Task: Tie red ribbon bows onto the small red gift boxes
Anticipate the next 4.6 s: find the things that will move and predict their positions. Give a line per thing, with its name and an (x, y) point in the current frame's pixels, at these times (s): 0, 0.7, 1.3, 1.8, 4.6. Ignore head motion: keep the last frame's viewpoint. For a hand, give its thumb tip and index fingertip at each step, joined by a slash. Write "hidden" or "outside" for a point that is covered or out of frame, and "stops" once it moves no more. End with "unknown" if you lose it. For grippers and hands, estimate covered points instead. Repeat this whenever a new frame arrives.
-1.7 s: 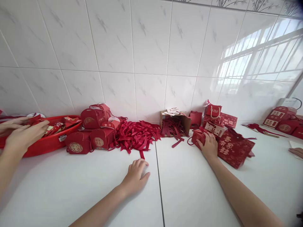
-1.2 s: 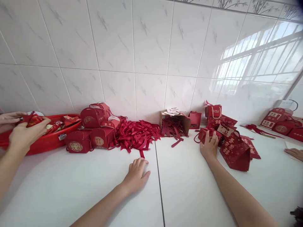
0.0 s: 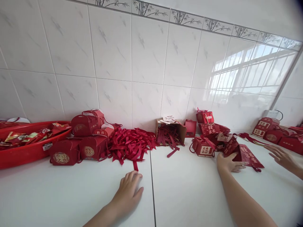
dark red box with gold floral print: (232, 149) (237, 156) stops
small red gift box with gold lettering: (94, 148) (94, 148) (94, 148) (94, 148) (151, 164)
red satin ribbon: hidden hidden hidden (162, 190) (190, 170)
left hand: (141, 188)/(144, 181) (131, 176)/(133, 165) (136, 165)/(139, 164) (168, 219)/(169, 216) (147, 169)/(143, 150)
right hand: (222, 152)/(239, 153) (179, 171)/(177, 154) (159, 158)/(155, 155) (146, 166)/(146, 167) (180, 136)/(183, 143)

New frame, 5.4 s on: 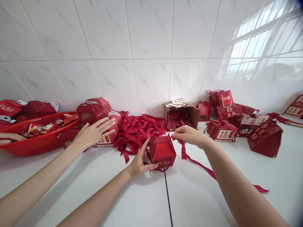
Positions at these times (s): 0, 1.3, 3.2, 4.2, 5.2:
small red gift box with gold lettering: (162, 152) (165, 155) (164, 161) (166, 166) (165, 162)
red satin ribbon: (208, 170) (210, 170) (224, 180) (184, 177) (179, 155)
left hand: (158, 162)/(151, 137) (159, 168)/(154, 139) (157, 153)/(150, 150) (151, 141)/(151, 148) (161, 147)/(155, 147)
right hand: (171, 137)/(178, 142) (175, 145)/(166, 133) (229, 113)/(229, 109) (155, 146)/(154, 144) (174, 151)/(177, 147)

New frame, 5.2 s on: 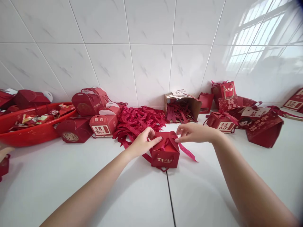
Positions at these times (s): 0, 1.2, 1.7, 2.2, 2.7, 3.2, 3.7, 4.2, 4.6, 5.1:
red satin ribbon: (180, 145) (174, 136) (173, 134) (174, 132) (173, 134) (172, 136) (169, 139) (171, 138) (172, 138) (168, 136)
left hand: (162, 137)/(155, 137) (157, 136)/(153, 141) (157, 137)/(154, 137) (158, 135)/(154, 139) (158, 135)/(152, 140) (155, 134)/(146, 141) (154, 142)/(147, 146) (151, 145)/(146, 153) (144, 148)/(141, 151) (132, 142)/(127, 146)
right hand: (175, 141)/(178, 137) (180, 149)/(176, 137) (175, 132)/(181, 136) (179, 132)/(178, 130) (177, 130)/(181, 134) (174, 134)/(185, 140) (175, 139)/(185, 144) (190, 140)/(191, 143) (201, 141)/(194, 143) (212, 136)/(212, 139)

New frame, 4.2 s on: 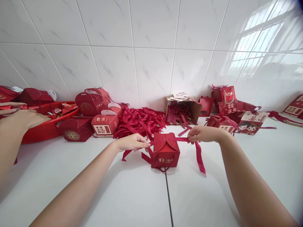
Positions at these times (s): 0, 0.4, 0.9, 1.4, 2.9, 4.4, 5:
small red gift box with gold lettering: (165, 151) (165, 151) (165, 151) (163, 152) (161, 156) (165, 163) (165, 163)
red satin ribbon: (171, 139) (172, 139) (169, 137) (172, 133) (168, 139) (160, 125) (164, 128)
left hand: (152, 146)/(147, 154) (145, 149)/(142, 152) (133, 142)/(128, 147) (124, 100)/(123, 100) (125, 87)/(122, 88) (162, 112)/(160, 111) (162, 110)/(166, 114)
right hand: (190, 142)/(191, 145) (200, 144)/(194, 145) (212, 139)/(212, 142) (198, 108)/(195, 116) (213, 93)/(207, 99) (180, 122)/(166, 124) (178, 125)/(166, 123)

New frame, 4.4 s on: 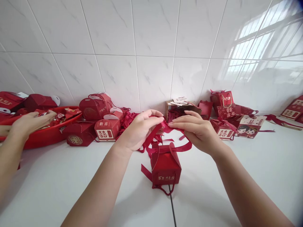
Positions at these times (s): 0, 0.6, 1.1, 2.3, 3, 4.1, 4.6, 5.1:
small red gift box with gold lettering: (165, 166) (165, 166) (165, 166) (165, 166) (171, 177) (163, 173) (163, 164) (160, 163)
red satin ribbon: (163, 129) (166, 132) (178, 135) (168, 151) (178, 154) (167, 154) (159, 148) (157, 149)
left hand: (165, 117)/(163, 116) (165, 115)/(168, 119) (175, 140)/(177, 133) (157, 148)/(152, 149) (189, 146)/(183, 154) (168, 143)/(164, 152) (156, 141)/(151, 150) (148, 141)/(144, 149)
right hand: (181, 126)/(168, 128) (180, 129)/(169, 127) (191, 132)/(183, 127) (184, 147)/(178, 143) (172, 157)/(172, 146) (159, 159)/(161, 151) (159, 156)/(163, 146) (166, 147)/(163, 148)

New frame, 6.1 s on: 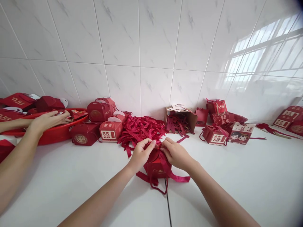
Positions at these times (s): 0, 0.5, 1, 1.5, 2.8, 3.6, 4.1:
left hand: (156, 142)/(157, 147) (158, 149)/(158, 150) (156, 151)/(156, 152) (154, 139)/(154, 148) (155, 140)/(156, 141) (150, 147)/(147, 153) (144, 142)/(137, 154)
right hand: (163, 148)/(163, 151) (163, 148)/(162, 151) (162, 150)/(160, 153) (166, 158)/(174, 165) (167, 168)/(177, 171) (177, 148)/(180, 151) (189, 141)/(187, 141)

